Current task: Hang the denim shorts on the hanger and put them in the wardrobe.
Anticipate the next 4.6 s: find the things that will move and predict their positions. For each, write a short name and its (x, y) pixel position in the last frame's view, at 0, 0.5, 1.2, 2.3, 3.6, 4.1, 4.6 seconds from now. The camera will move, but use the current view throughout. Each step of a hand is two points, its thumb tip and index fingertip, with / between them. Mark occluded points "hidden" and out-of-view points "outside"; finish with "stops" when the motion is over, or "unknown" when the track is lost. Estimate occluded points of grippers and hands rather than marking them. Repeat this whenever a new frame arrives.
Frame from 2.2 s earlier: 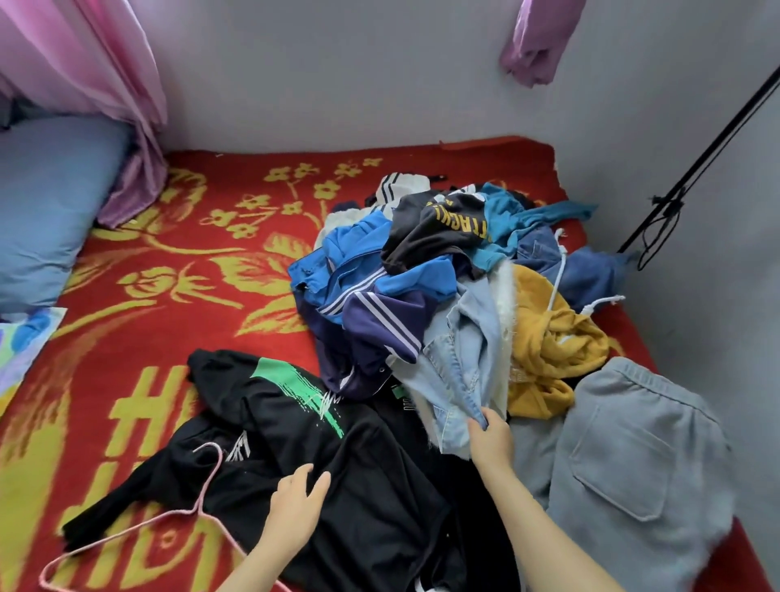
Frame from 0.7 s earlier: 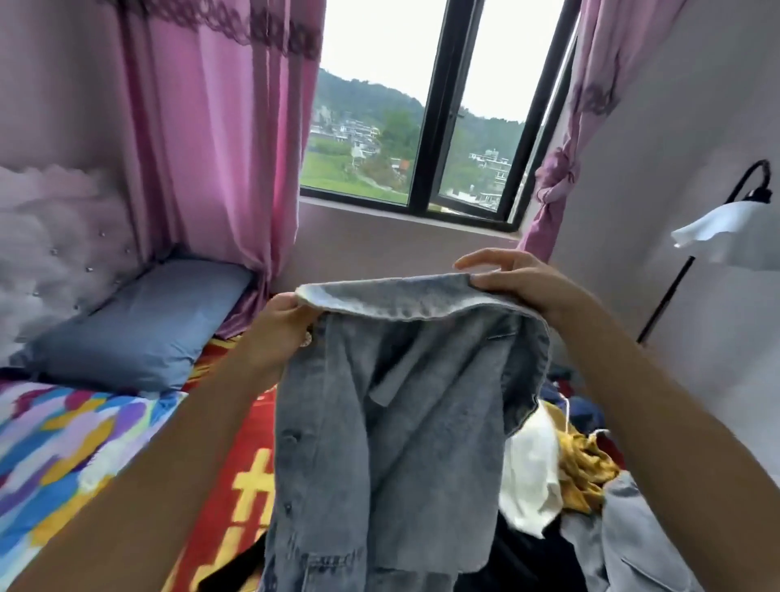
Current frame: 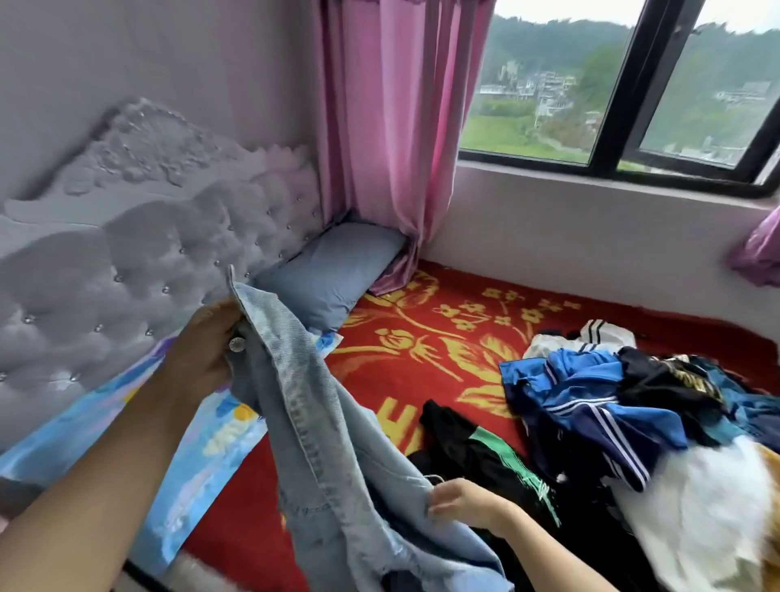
light blue denim vest: (353, 470) (263, 390) (243, 338) (177, 372) (219, 344) (240, 354) (284, 389)
left hand: (251, 299)/(271, 308) (212, 248)/(215, 229) (247, 327)/(226, 309) (123, 257)/(108, 274) (76, 237)/(77, 244) (106, 251)/(100, 258) (212, 332)/(211, 347)
right hand: (430, 513)/(435, 518) (285, 394)/(297, 408) (257, 220)/(245, 223) (273, 362)/(276, 358) (361, 313)/(350, 308) (383, 286)/(381, 277) (400, 353)/(407, 347)

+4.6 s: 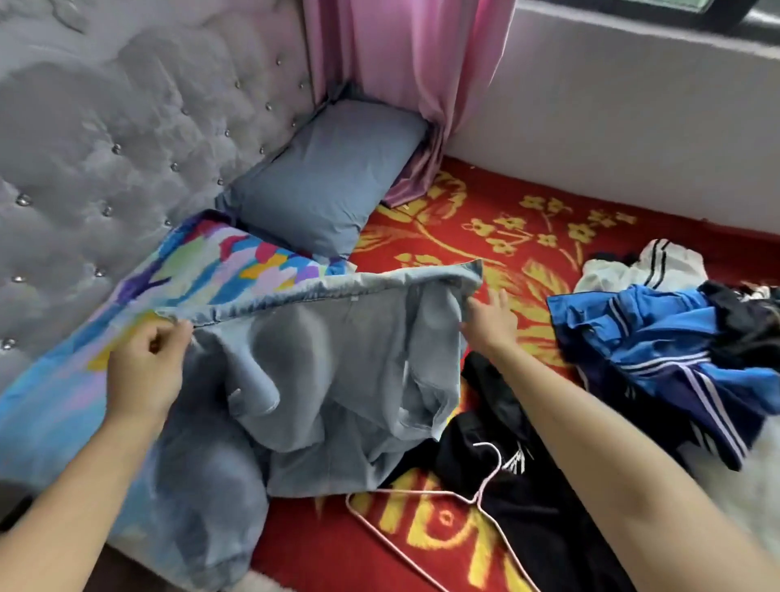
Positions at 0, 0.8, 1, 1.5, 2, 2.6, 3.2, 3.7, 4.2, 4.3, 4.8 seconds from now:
light blue denim vest: (311, 391) (345, 415) (339, 411) (298, 454) (228, 501) (279, 436) (111, 518) outside outside (6, 349) (212, 270)
pink wire hanger: (457, 531) (466, 515) (487, 485) (373, 496) hidden hidden hidden hidden outside outside outside
left hand: (186, 321)/(189, 346) (267, 432)/(260, 440) (252, 400)/(244, 411) (260, 365)/(247, 373) (258, 358)/(211, 365) (83, 161)/(28, 75) unknown
right hand: (462, 320)/(468, 307) (463, 487)/(466, 516) (463, 460)/(477, 479) (360, 364)/(379, 399) (339, 308)/(348, 363) (357, 211)/(379, 276) (503, 197)/(469, 228) (228, 304)/(231, 249) (293, 299)/(296, 288) (337, 258)/(330, 237) outside

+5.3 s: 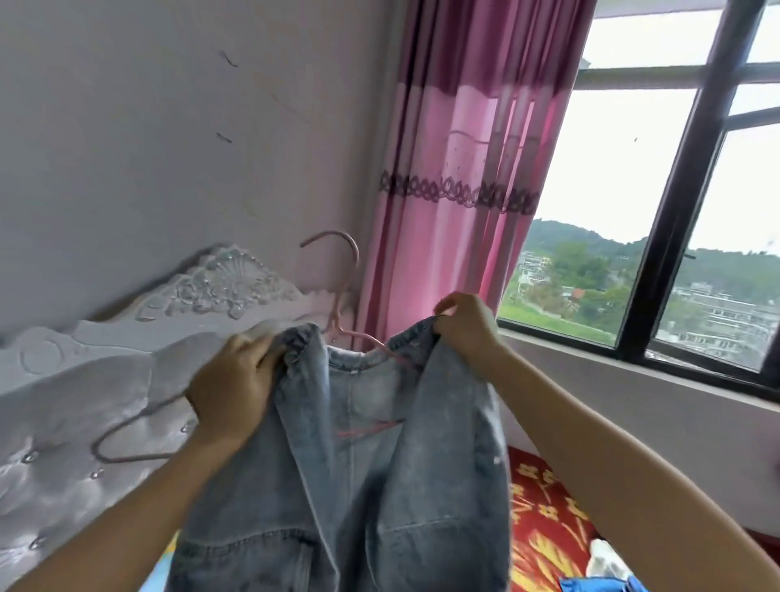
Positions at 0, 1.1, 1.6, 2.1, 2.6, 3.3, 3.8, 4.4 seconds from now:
light blue denim vest: (353, 470) (288, 481) outside hidden hidden hidden hidden hidden
pink wire hanger: (329, 385) (305, 376) outside hidden hidden hidden hidden hidden
left hand: (276, 346)/(268, 337) (135, 370)/(149, 352) unknown
right hand: (441, 322)/(431, 311) (414, 381)/(398, 374) (176, 442)/(246, 482) unknown

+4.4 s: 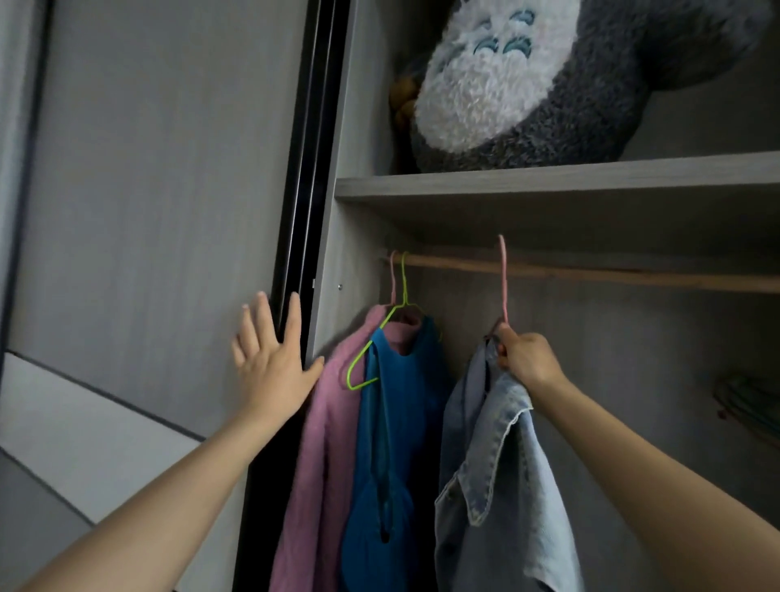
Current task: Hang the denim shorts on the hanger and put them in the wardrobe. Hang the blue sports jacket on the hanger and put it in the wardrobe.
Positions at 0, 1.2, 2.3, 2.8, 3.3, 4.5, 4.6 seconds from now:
light blue denim vest: (502, 482) (397, 455) (387, 457) (387, 457) (387, 457) hidden hidden
pink wire hanger: (503, 348) (405, 326) (414, 321) (414, 321) hidden hidden hidden
pink hanger with small hooks: hidden hidden outside (663, 400) outside hidden hidden
left hand: (318, 358)/(287, 296) (295, 366)/(305, 326) (573, 522)/(557, 466) (527, 536)/(496, 467) outside unknown
right hand: (498, 324)/(503, 354) (413, 331)/(421, 331) outside outside unknown

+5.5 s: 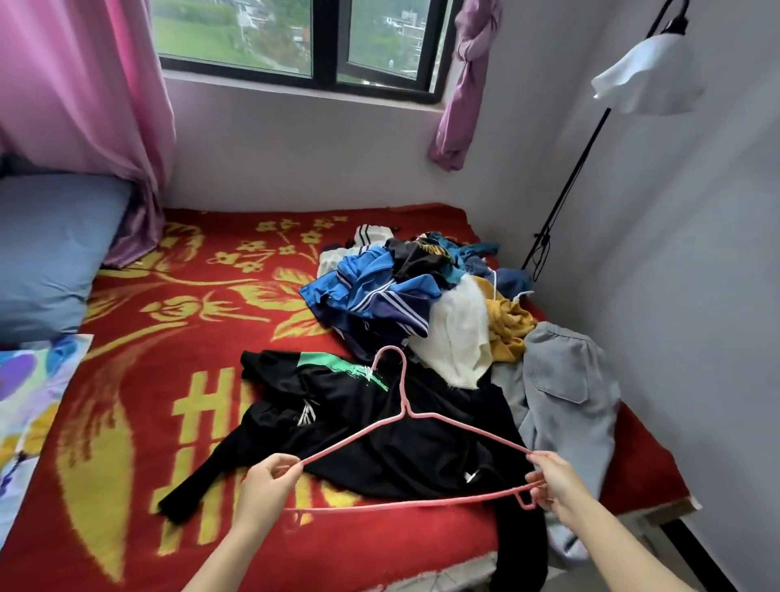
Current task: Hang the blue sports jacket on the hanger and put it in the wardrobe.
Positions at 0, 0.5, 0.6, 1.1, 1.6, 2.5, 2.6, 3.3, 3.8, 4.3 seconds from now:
pink hanger with small hooks: (406, 458) (384, 448) stops
blue and navy sports jacket: (369, 293) (369, 293) (369, 293) (369, 293) (378, 296) (362, 281) (341, 282) (107, 274) (183, 446) (51, 358)
left hand: (301, 468)/(304, 468) (325, 418)/(321, 411) (320, 406)/(316, 401) (305, 370)/(301, 369) (320, 381)/(324, 378) (317, 368)/(286, 329) (292, 358)/(248, 305) (47, 269)/(45, 259) (54, 497)/(51, 489) outside
right hand: (532, 459)/(529, 461) (472, 402)/(471, 397) (448, 386)/(447, 382) (407, 333)/(424, 311) (407, 330)/(404, 327) (381, 235)/(382, 239) (339, 204)/(335, 202) (85, 20)/outside (293, 397)/(301, 404) (163, 189)/(151, 180)

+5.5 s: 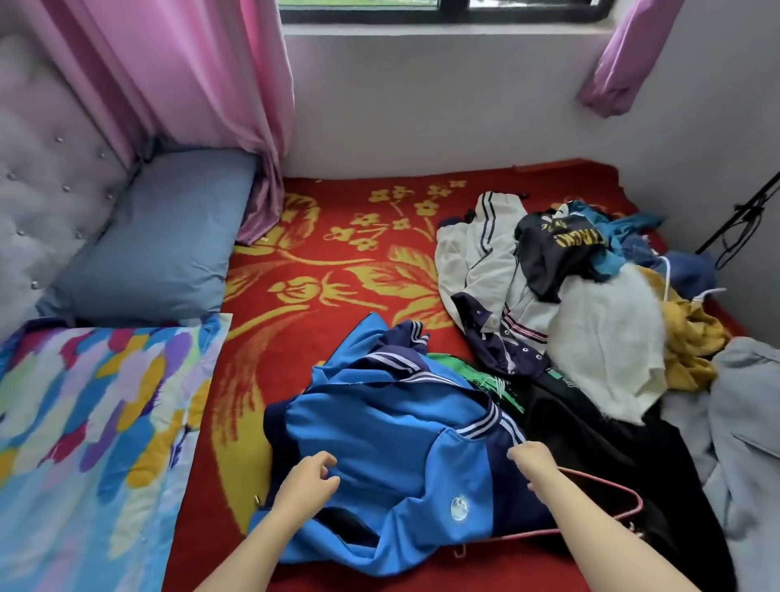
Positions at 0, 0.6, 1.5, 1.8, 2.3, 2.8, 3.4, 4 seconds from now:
pink hanger with small hooks: (567, 503) (567, 503) (567, 503) (567, 503) (567, 503) (567, 503) (533, 499) (537, 533)
blue and navy sports jacket: (390, 458) (399, 433) (387, 415) (323, 366) (63, 410) (158, 511) (269, 464) (261, 474)
left hand: (335, 473)/(335, 461) (361, 398)/(356, 370) (311, 337)/(306, 348) (153, 217)/(153, 218) outside (176, 481)/(182, 487) (292, 472)/(295, 479) (289, 496)/(283, 497)
right hand: (512, 459)/(510, 460) (455, 437)/(457, 417) (464, 379)/(470, 361) (383, 244)/(392, 217) (267, 78)/(256, 7) (339, 430)/(329, 396) (512, 470)/(518, 459) (511, 474)/(518, 471)

